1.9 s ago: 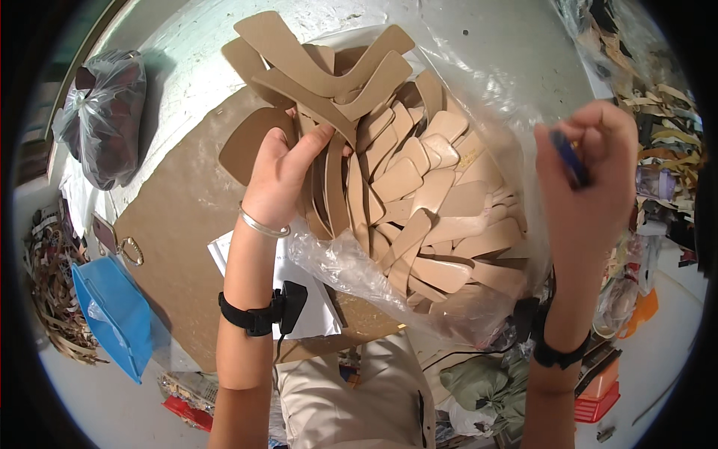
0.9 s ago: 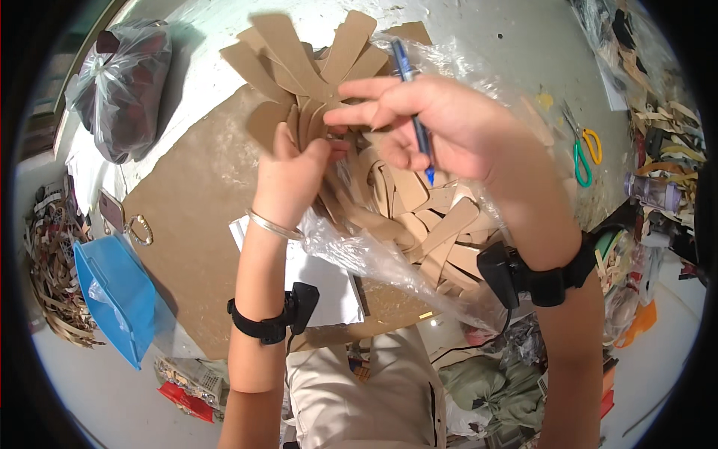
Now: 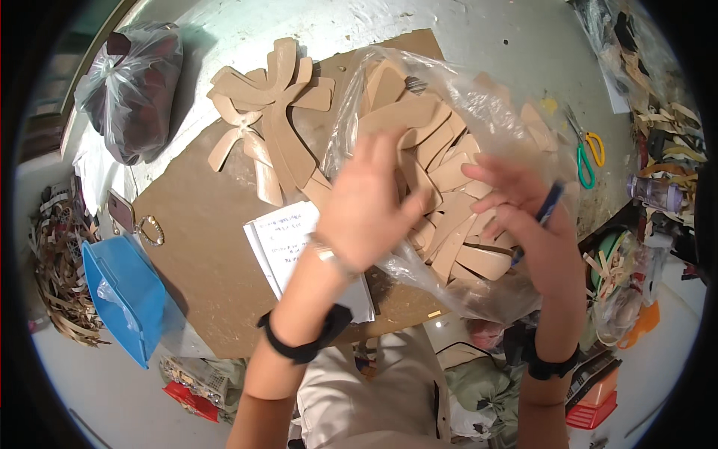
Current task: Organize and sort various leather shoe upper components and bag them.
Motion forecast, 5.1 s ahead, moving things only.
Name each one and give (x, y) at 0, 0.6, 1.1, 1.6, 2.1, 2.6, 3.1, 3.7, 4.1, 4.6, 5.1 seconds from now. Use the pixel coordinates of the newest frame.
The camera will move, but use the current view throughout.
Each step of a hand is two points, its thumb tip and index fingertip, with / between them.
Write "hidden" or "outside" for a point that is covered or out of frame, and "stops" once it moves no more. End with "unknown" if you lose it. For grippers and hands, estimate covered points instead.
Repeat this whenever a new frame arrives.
blue pen: (540, 221) (558, 199) (544, 189) (537, 195) (523, 197) (550, 193) (553, 171) (488, 184) (577, 190) (524, 294) (289, 124)
clear plastic bag of leather pieces: (454, 185) (460, 192) (453, 195) (458, 197) (463, 197) (470, 195) (470, 198) (458, 197) (474, 197) (463, 191) (465, 197)
bunch of tan leather pieces: (398, 118) (383, 116) (333, 131) (265, 109) stops
cross-shaped tan leather piece: hidden hidden hidden hidden (470, 221) (486, 234) (194, 123) (208, 120) (208, 120) (208, 120) (202, 138)
cross-shaped tan leather piece: hidden hidden hidden hidden hidden hidden hidden (332, 135) (300, 105) (315, 110) hidden
left hand: (420, 184)/(394, 133) (392, 176)/(393, 124) (322, 152)/(319, 139) (415, 200)/(413, 144) (411, 215)/(412, 187) (449, 266)/(462, 228) (209, 114)/(187, 108) (347, 149)/(343, 150) (283, 97)/(307, 95) (331, 153)/(317, 132) (210, 158)/(203, 142)
right hand: (505, 213)/(488, 163) (524, 185)/(518, 128) (516, 183)/(523, 116) (520, 191)/(513, 159) (504, 213)/(512, 188) (535, 194)/(571, 142) (538, 171)/(577, 120) (487, 204)/(483, 168) (548, 183)/(547, 150) (471, 262)/(455, 236) (282, 128)/(294, 113)

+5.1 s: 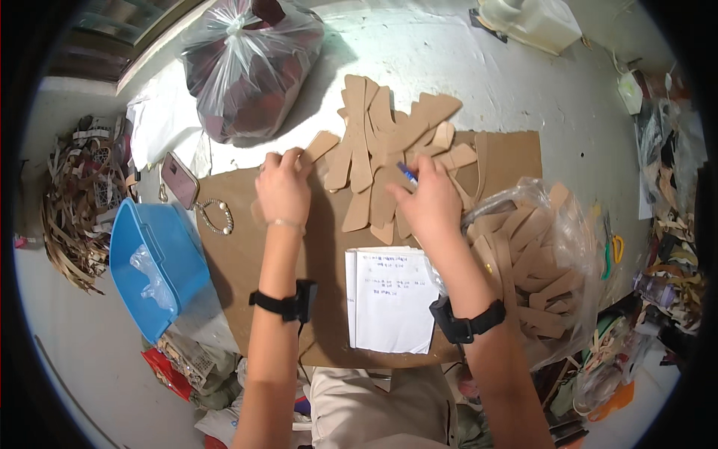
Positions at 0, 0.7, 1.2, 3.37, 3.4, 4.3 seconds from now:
blue pen: (408, 174) (401, 275) (370, 255) (316, 286) (311, 295) (396, 173)
cross-shaped tan leather piece: (314, 152) (268, 152) stops
branched tan leather piece: hidden (380, 245) (296, 220) (302, 265) (296, 268) (268, 315)
left hand: (306, 170)/(303, 152) (353, 155)/(358, 139) (287, 235)/(280, 240) (281, 265)/(280, 264) (277, 268)/(277, 268) (235, 313)/(231, 304)
right hand: (402, 175)/(413, 164) (384, 273)/(389, 272) (365, 266)/(371, 253) (310, 290)/(311, 268) (308, 296)/(307, 274) (390, 176)/(395, 165)

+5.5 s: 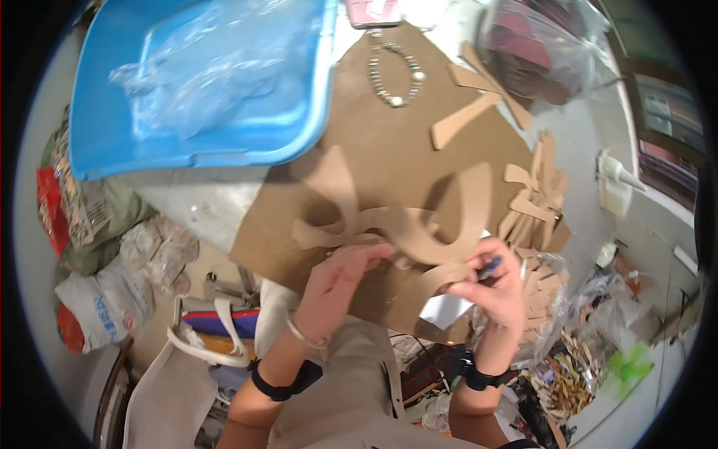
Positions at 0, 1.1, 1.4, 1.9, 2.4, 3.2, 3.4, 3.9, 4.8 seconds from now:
blue pen: (489, 267) (568, 189) (617, 224) (581, 193) (574, 174) (612, 210) (626, 221) (660, 307) (502, 287)
branched tan leather piece: (438, 241) (440, 247) (462, 221) (483, 213) (481, 221) (494, 196) (506, 189) (524, 174) (510, 152)
branched tan leather piece: hidden (558, 172) (603, 210) (553, 199) (559, 176) (580, 193) (586, 184) (630, 254) (454, 254)
left hand: (369, 268)/(377, 241) (446, 251)/(446, 236) (478, 219)/(471, 194) (498, 213)/(491, 188) (493, 222)/(486, 200) (496, 218)/(494, 191) (499, 221)/(499, 196) (526, 203)/(519, 179) (418, 248)/(435, 234)
right hand: (452, 292)/(468, 260) (558, 184)/(563, 187) (609, 210)/(607, 212) (568, 196)/(573, 193) (558, 169)/(558, 172) (601, 190)/(597, 192) (621, 197)/(616, 196) (656, 288)/(662, 275) (512, 254)/(506, 252)

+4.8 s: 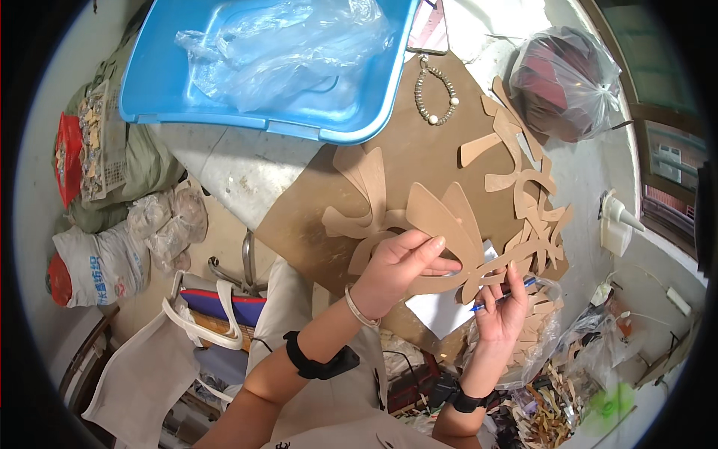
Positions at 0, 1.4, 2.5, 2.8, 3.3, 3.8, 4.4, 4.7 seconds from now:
blue pen: (503, 295) (507, 294) (554, 250) (568, 269) (572, 220) (593, 243) (570, 282) (553, 175)
branched tan leather piece: (462, 260) (463, 271) (505, 164) (495, 159) (500, 151) stops
branched tan leather piece: hidden hidden (538, 245) (560, 258) (522, 159) stops
branched tan leather piece: hidden hidden (518, 209) (518, 209) (521, 206) (557, 212) (496, 266) (468, 240)
left hand: (437, 243)/(452, 235) (442, 256)/(448, 250) (487, 155)/(473, 140) (472, 143)/(460, 132) (482, 149)/(452, 124) (478, 177)/(465, 154) (505, 266)/(515, 243) (471, 247)/(485, 233)
right hand: (514, 266)/(509, 263) (500, 270)/(495, 268) (541, 254)/(550, 246) (558, 263)/(562, 266) (560, 219)/(564, 222) (586, 228)/(589, 230) (553, 275)/(545, 269) (532, 174)/(536, 164)

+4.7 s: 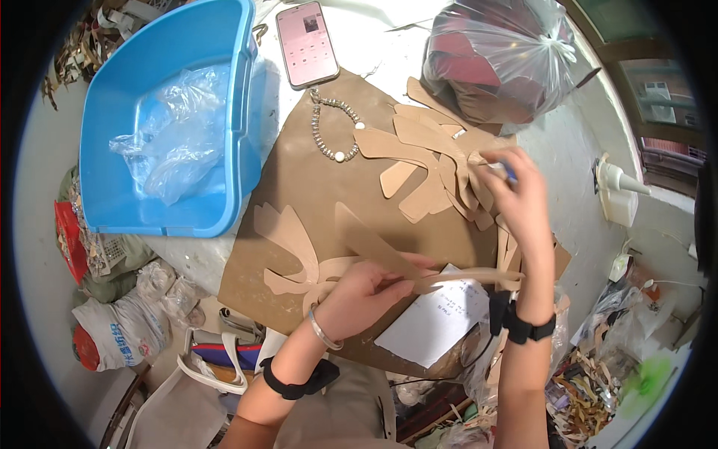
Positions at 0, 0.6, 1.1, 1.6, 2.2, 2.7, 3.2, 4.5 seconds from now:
blue pen: (509, 172) (518, 208) (496, 214) (444, 210) (463, 218) (482, 164) (524, 151) (441, 242)
cross-shaped tan leather piece: (432, 114) (432, 114) (432, 114) (432, 114) (432, 114) (432, 114) (442, 125) (439, 115)
branched tan leather piece: (432, 161) (432, 161) (432, 161) (432, 161) (451, 225) (461, 233) stops
branched tan leather piece: (471, 166) (495, 200) (467, 212) (429, 210) hidden hidden hidden hidden
branched tan leather piece: (413, 275) (398, 282) (438, 201) (451, 190) (465, 176) (471, 174) (488, 158) (473, 220)
left hand: (410, 287)/(429, 266) (397, 289)/(408, 283) (431, 222)/(430, 213) (426, 241)/(425, 226) (443, 268)/(435, 245) (418, 258)/(411, 253) (386, 172)/(376, 164) (362, 300)/(370, 293)
right hand: (480, 178)/(485, 163) (517, 213)/(518, 200) (483, 223)/(482, 204) (437, 224)/(444, 207) (462, 222)/(458, 211) (466, 177)/(480, 170) (500, 151)/(506, 149) (456, 254)/(456, 247)

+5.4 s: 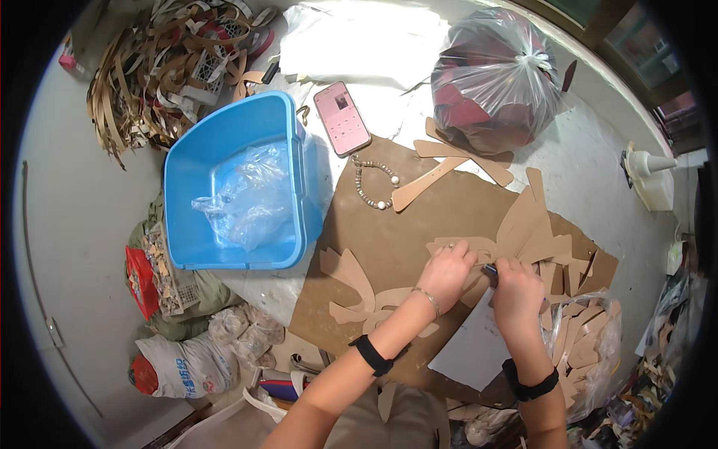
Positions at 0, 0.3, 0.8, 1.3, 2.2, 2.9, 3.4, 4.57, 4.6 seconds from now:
blue pen: (490, 272) (487, 275) (486, 275) (446, 349) (551, 340) (597, 317) (524, 356) (545, 305) (550, 295)
branched tan leather piece: (499, 256) (495, 257) (494, 257) (472, 202) (462, 202) (470, 199) stops
branched tan leather piece: hidden hidden hidden (554, 299) (554, 299) (562, 310) (513, 310) (505, 297) (525, 279)
left hand: (469, 270)/(471, 263) (470, 270)/(469, 263) (470, 273)/(472, 267) (430, 213)/(419, 211) (427, 263)/(440, 239) (515, 339)/(526, 279) (500, 325)/(467, 284) (409, 350)/(406, 317) (400, 345)/(396, 314)
right hand: (505, 277)/(503, 274) (498, 279)/(499, 275) (495, 281)/(495, 266) (450, 346)/(448, 330) (545, 344)/(558, 324) (573, 316)/(576, 317) (535, 321)/(521, 318) (536, 273)/(535, 274) (545, 259)/(542, 262)

